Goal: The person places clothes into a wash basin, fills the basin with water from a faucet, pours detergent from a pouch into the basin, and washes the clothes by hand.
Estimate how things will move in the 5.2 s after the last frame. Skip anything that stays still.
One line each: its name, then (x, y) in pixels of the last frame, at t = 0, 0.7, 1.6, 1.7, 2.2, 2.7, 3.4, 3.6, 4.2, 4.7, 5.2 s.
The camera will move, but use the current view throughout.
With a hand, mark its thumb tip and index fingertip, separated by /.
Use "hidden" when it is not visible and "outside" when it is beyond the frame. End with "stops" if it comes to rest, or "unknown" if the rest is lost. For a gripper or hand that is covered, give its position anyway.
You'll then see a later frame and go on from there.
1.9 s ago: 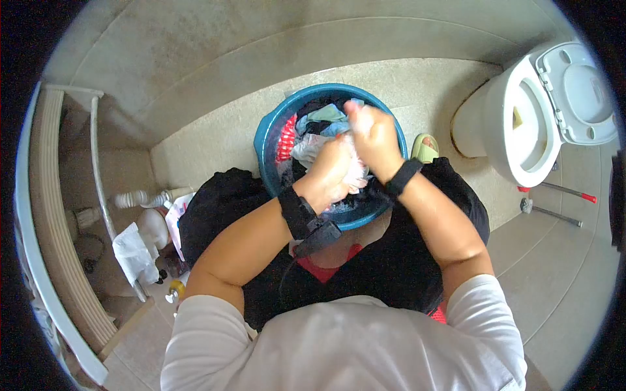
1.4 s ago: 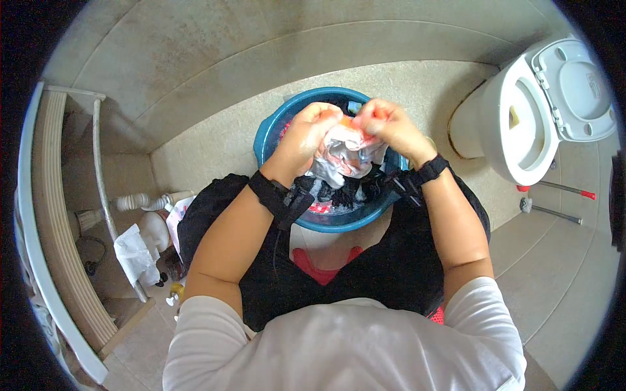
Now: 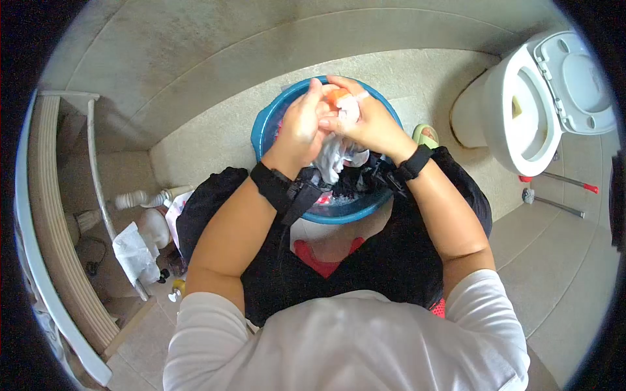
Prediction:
white garment with orange trim: (339, 142) (343, 153) (354, 146) (375, 130) (348, 135) (340, 146) (339, 129) (335, 139) (340, 142) (348, 143) (350, 141)
left hand: (315, 79)/(344, 86) (339, 103)/(356, 108) (340, 112)/(359, 139) (358, 150)/(364, 145) (343, 102)/(354, 103) (347, 116)/(353, 126) (327, 89)/(349, 96) (336, 102)/(348, 108) (343, 121)/(354, 120) (355, 113)/(360, 134) (331, 107)/(342, 101)
right hand: (331, 106)/(333, 81) (323, 114)/(332, 113) (352, 124)/(360, 125) (385, 90)/(385, 92) (336, 122)/(343, 118) (359, 120)/(357, 92) (351, 124)/(337, 99) (324, 137)/(329, 118) (350, 117)/(339, 98) (346, 105)/(348, 107) (349, 104)/(341, 99)

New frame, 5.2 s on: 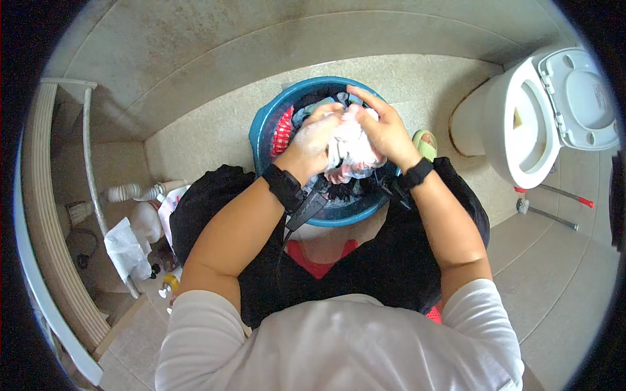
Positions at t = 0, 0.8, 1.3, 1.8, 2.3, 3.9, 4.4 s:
white garment with orange trim: (352, 145) (339, 123) (331, 142) (325, 137) (351, 144) (327, 144) (345, 123)
left hand: (334, 109)/(346, 104) (317, 83)/(327, 88) (321, 90)/(362, 107) (335, 107)/(345, 114) (336, 122)/(346, 124) (344, 121)/(353, 116) (336, 141)/(324, 119)
right hand: (354, 107)/(346, 101) (347, 145)/(351, 124) (320, 168)/(320, 143) (317, 153)/(317, 141) (363, 105)/(341, 97) (323, 126)/(329, 120) (418, 75)/(402, 84)

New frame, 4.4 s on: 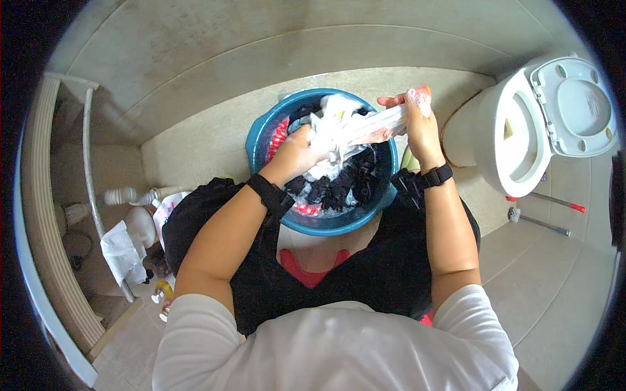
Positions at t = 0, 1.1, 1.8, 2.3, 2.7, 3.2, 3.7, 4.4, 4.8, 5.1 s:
white garment with orange trim: (340, 135) (342, 157) (326, 151) (338, 168) (357, 133) (347, 136) (339, 144) (327, 135) (327, 133) (339, 131)
left hand: (331, 153)/(319, 130) (340, 118)/(349, 124) (325, 107)/(339, 115) (340, 130)/(344, 141) (362, 144)/(360, 127) (352, 127)/(353, 109) (336, 113)/(345, 111) (313, 98)/(338, 100) (335, 115)/(344, 109) (326, 110)/(332, 111)
right hand: (411, 89)/(395, 98) (340, 105)/(342, 107) (327, 131)/(324, 119) (347, 112)/(344, 126) (354, 115)/(357, 119) (359, 117)/(365, 105) (345, 138)/(346, 134) (341, 135)/(347, 123) (340, 129)/(346, 121) (392, 98)/(379, 97)

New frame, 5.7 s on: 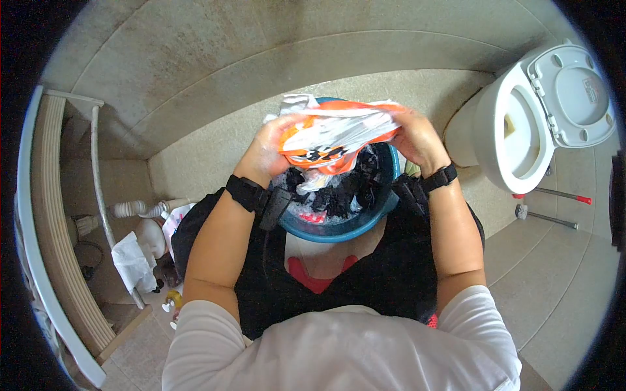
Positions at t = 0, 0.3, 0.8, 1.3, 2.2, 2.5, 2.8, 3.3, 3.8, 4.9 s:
white garment with orange trim: (335, 137) (351, 142) (353, 146) (339, 148) (340, 149) (337, 145) (345, 143) (353, 146) (319, 146) (330, 156)
left hand: (297, 110)/(315, 109) (316, 121)/(327, 122) (342, 162)/(346, 144) (333, 145)/(340, 137) (311, 129)/(326, 125) (316, 133)/(330, 128) (312, 129)/(329, 128) (341, 165)/(348, 152) (298, 119)/(324, 117) (327, 126)/(338, 126)
right hand: (387, 112)/(375, 110) (391, 108)/(378, 103) (374, 108)/(358, 112) (359, 135)/(349, 131) (355, 129)/(342, 127) (364, 134)/(358, 130) (374, 115)/(358, 113) (376, 111)/(357, 111) (351, 138)/(355, 102) (325, 124)/(327, 125)

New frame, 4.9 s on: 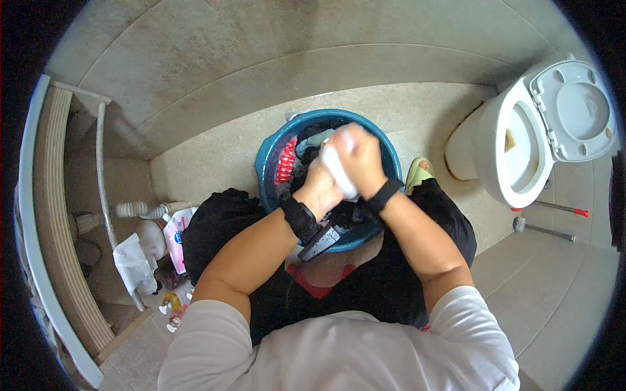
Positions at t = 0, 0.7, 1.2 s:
left hand: (335, 138)/(346, 139) (343, 148)/(353, 148) (357, 171)/(364, 157)
right hand: (335, 137)/(337, 138) (342, 132)/(340, 140) (355, 127)/(337, 138)

